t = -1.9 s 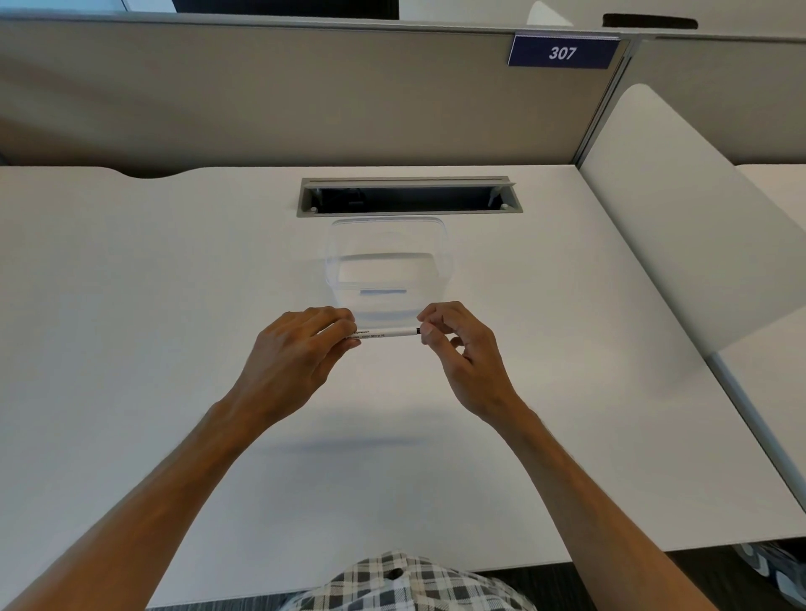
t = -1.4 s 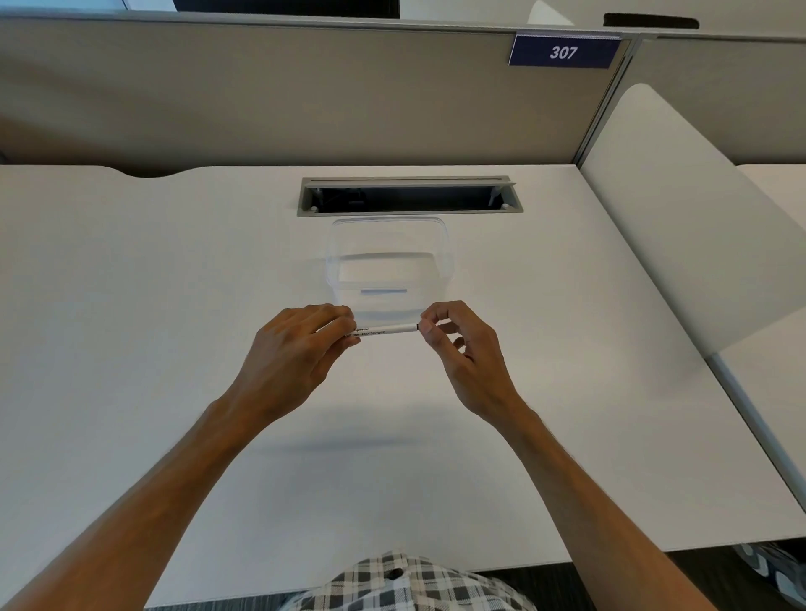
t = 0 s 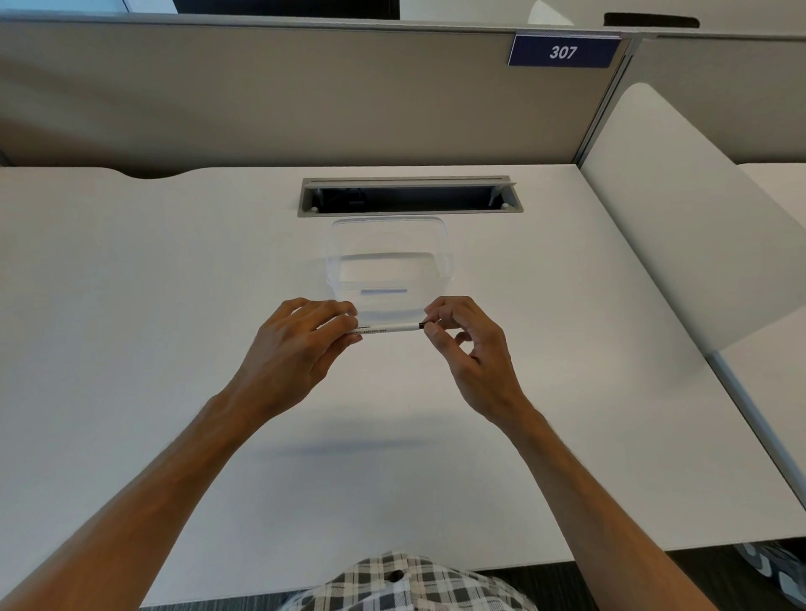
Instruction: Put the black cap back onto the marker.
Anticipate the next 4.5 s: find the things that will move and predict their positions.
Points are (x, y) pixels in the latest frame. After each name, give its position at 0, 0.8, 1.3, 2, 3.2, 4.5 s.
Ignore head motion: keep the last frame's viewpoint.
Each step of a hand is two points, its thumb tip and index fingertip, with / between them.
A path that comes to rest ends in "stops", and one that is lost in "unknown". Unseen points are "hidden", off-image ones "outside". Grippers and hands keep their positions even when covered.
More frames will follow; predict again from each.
left hand: (353, 334)/(349, 328) (352, 334)/(349, 330) (354, 336)/(351, 329) (359, 341)/(355, 339) (357, 346)/(342, 346) (349, 344)/(335, 344)
right hand: (429, 327)/(426, 330) (431, 323)/(428, 321) (432, 317)/(427, 332) (434, 325)/(427, 340) (422, 323)/(437, 360) (417, 325)/(415, 345)

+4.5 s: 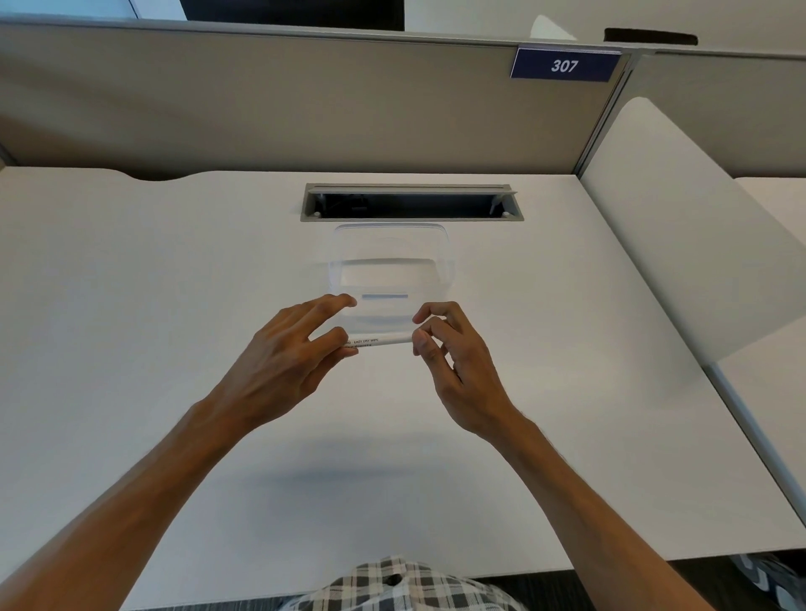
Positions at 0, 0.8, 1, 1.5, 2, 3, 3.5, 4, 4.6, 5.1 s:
right hand: (419, 330)/(416, 350) (422, 327)/(421, 356) (424, 325)/(420, 345) (422, 327)/(418, 349) (418, 323)/(415, 354) (420, 317)/(418, 347) (422, 325)/(419, 331) (421, 327)/(431, 361) (418, 317)/(417, 338) (422, 319)/(425, 349)

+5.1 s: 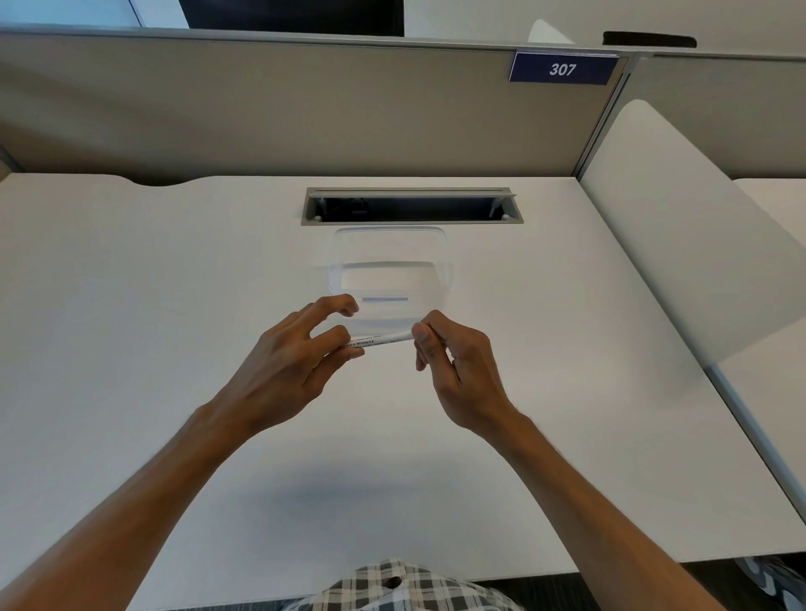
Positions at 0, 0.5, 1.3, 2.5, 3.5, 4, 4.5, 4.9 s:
white marker: (374, 340) (374, 337) (393, 346) hidden hidden hidden hidden (400, 358)
black cap: hidden (417, 318) (434, 300) hidden hidden hidden (417, 329) (430, 320)
left hand: (355, 345)/(339, 354) (362, 350)/(345, 360) (385, 369)/(369, 354) (333, 393)/(317, 357) stops
right hand: (420, 322)/(423, 351) (404, 325)/(404, 325) (423, 303)/(399, 301) (404, 320)/(414, 357) (407, 325)/(407, 362) (406, 324)/(409, 359) (405, 331)/(414, 361) (422, 321)/(408, 344)

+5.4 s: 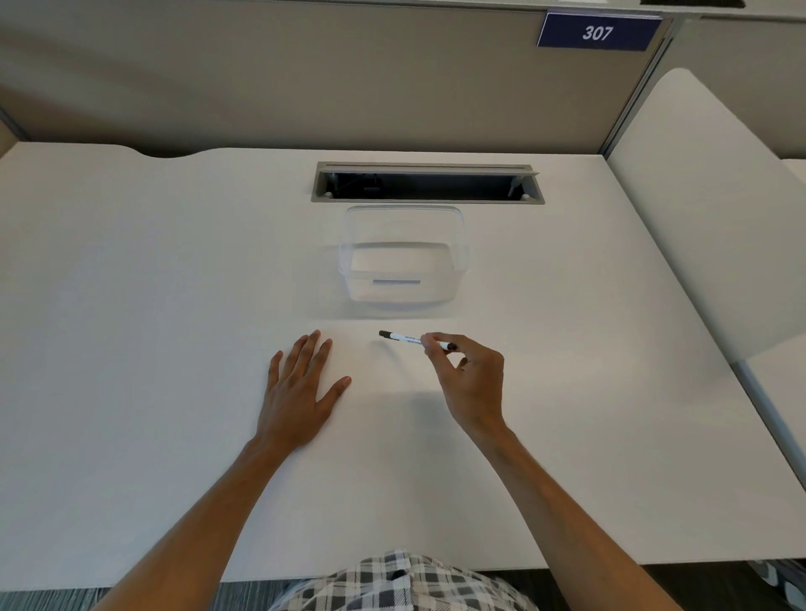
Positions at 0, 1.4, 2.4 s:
white marker: (414, 340) (407, 382) (402, 383)
black cap: (452, 348) (417, 436) (406, 438)
right hand: (431, 337)/(427, 338) (404, 395)/(419, 404) (399, 386)/(411, 399)

